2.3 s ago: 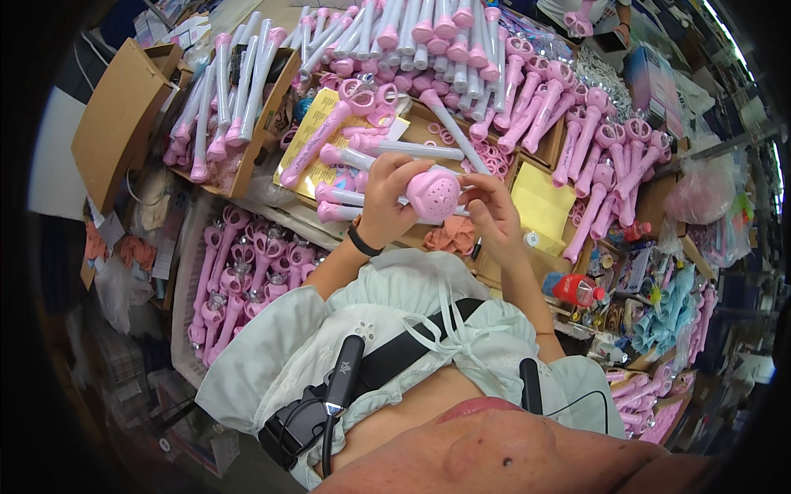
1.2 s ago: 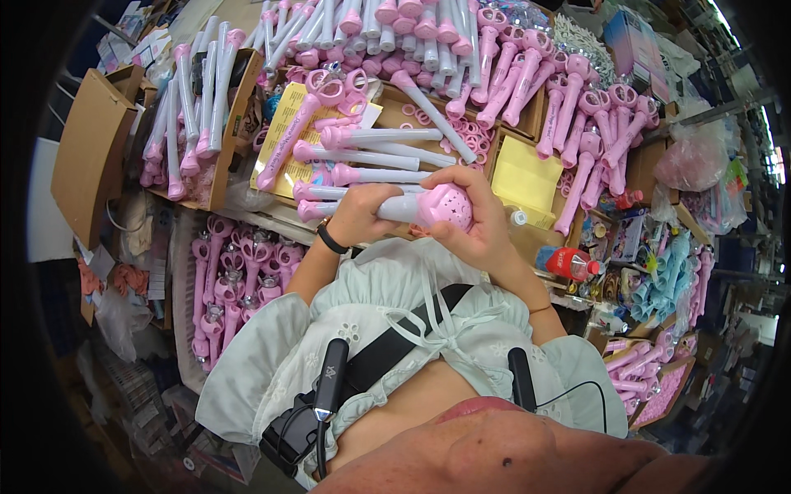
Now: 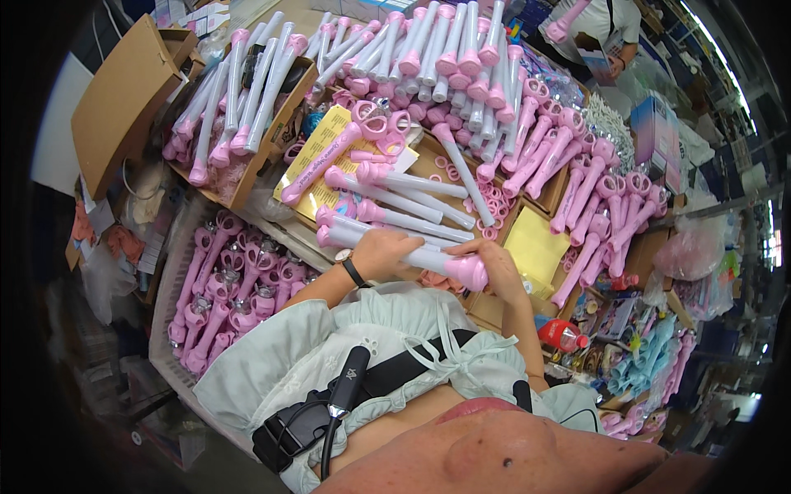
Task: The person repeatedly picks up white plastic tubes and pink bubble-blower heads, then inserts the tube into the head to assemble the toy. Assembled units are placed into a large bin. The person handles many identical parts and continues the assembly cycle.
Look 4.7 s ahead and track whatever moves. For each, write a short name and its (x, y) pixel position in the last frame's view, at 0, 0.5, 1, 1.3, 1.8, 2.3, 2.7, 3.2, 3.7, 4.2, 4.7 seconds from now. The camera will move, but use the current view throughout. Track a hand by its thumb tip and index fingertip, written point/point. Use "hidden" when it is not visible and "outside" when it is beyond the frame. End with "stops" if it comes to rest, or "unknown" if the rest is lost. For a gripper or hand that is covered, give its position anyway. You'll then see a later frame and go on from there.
white tube wand with pink head: (414, 256) (428, 46) (411, 41) (405, 43) hidden hidden hidden hidden hidden hidden hidden
white tube wand with pink head: (410, 182) (410, 182) (410, 182) (410, 182) (427, 191) (459, 229) (467, 236) (456, 243) (427, 241) (450, 260) (391, 220)
left hand: (412, 264)/(416, 248) (381, 193)/(376, 180) (376, 205)/(374, 198) (378, 193)/(364, 165) (375, 194)/(359, 166) (368, 214)/(378, 187) (378, 231)/(386, 187) (360, 206)/(377, 203) (456, 272)/(458, 210) (461, 282)/(470, 243) (421, 230)/(431, 220)
right hand: (473, 252)/(457, 250) (423, 97)/(441, 62) (409, 70)/(425, 52) (412, 124)/(417, 110) (463, 246)/(476, 227) (554, 243)/(553, 237) (584, 265)/(566, 239) (570, 267)/(551, 246) (446, 252)/(434, 274) (453, 233)/(434, 240) (449, 248)/(459, 214)

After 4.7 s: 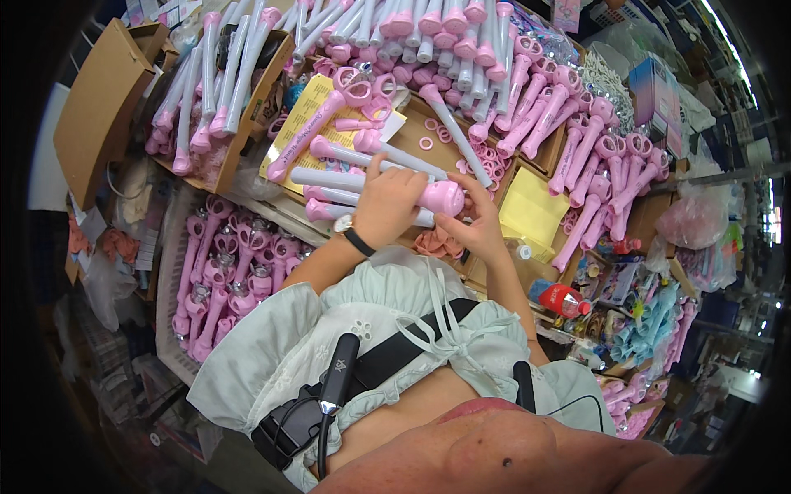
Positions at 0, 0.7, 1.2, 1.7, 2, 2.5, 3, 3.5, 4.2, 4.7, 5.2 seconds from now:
white tube wand with pink head: (381, 188) (387, 195) outside outside outside outside outside outside hidden hidden hidden
white tube wand with pink head: (404, 158) (404, 158) (404, 158) (404, 158) (404, 158) (407, 158) (390, 195) (392, 182) (411, 191) (408, 187) (415, 190)
left hand: (410, 197)/(421, 186) (304, 163)/(304, 148) (353, 167)/(337, 141) (354, 183)/(341, 165) (364, 185)/(353, 165) (362, 170)/(351, 152) (311, 163)/(350, 109) (293, 151)/(348, 113) (292, 145)/(321, 129) (290, 155)/(320, 132) (294, 153)/(324, 132)
right hand: (440, 215)/(449, 178) (451, 228)/(441, 188) (423, 21)/(436, 0) (421, 12)/outside (412, 160)/(414, 148) (422, 175)/(422, 156) (444, 279)/(439, 264) (449, 240)/(457, 217) (485, 240)/(502, 212) (491, 229)/(505, 201) (489, 233)/(509, 204)

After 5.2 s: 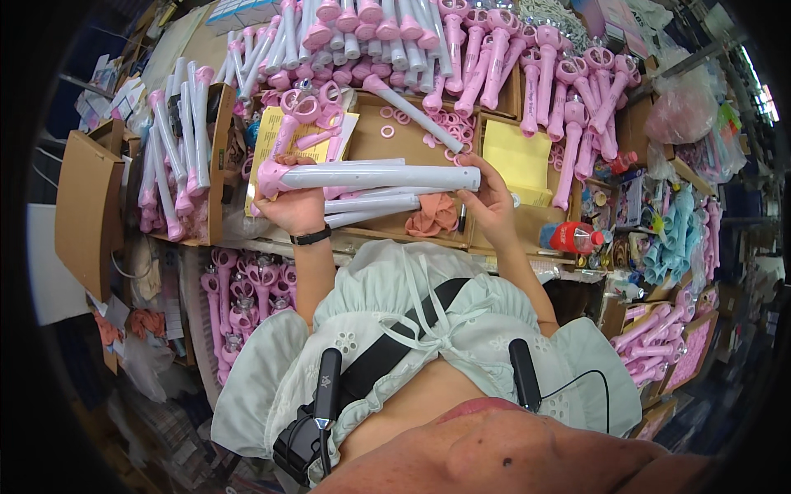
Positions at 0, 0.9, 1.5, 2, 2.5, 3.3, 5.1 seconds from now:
white tube wand with pink head: (371, 177) (364, 179) (405, 213) (389, 238) (390, 195) (390, 195) (419, 219)
left hand: (256, 184)/(276, 156) (263, 180)/(286, 148) (341, 172)/(350, 181) (292, 186)/(306, 222) (298, 167)/(323, 157) (370, 240)/(375, 213) (409, 258)/(404, 240)
right hand: (460, 193)/(470, 157) (451, 205)/(453, 180) (480, 244)/(491, 231) (490, 241)/(475, 258) (484, 199)/(471, 203) (429, 219)/(422, 208) (520, 278)/(523, 272)

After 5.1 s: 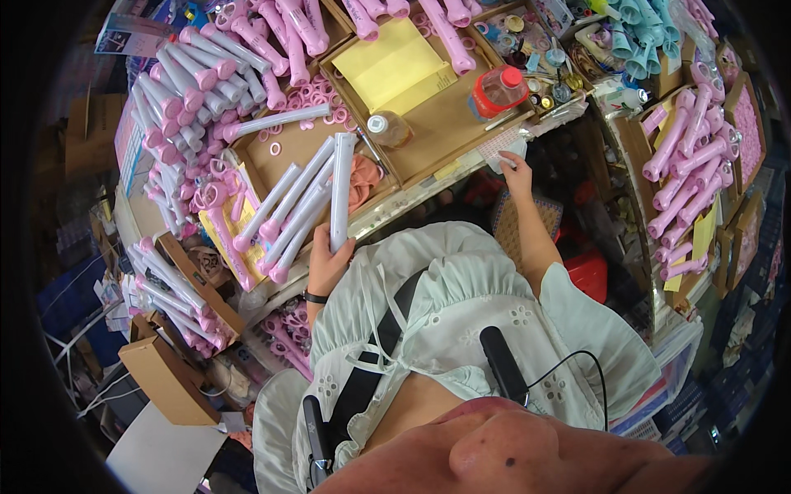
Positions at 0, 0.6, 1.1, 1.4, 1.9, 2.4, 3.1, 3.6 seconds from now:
white tube wand with pink head: (340, 200) (337, 200) (336, 198) (335, 194) (319, 193) (310, 206) (308, 202) (252, 224)
left hand: (350, 241)/(338, 229) (346, 241)/(333, 227) (342, 241)/(330, 227) (341, 241)/(330, 224) (326, 248)/(315, 228) (323, 260)/(316, 237) (323, 256)/(314, 232) (285, 263)/(270, 257)
right hand: (500, 161)/(500, 153) (499, 162)/(500, 153) (498, 161)/(501, 155) (519, 169)/(523, 167) (351, 155)/(347, 112) (325, 162)/(301, 131) (324, 162)/(302, 130) (314, 169)/(304, 149)

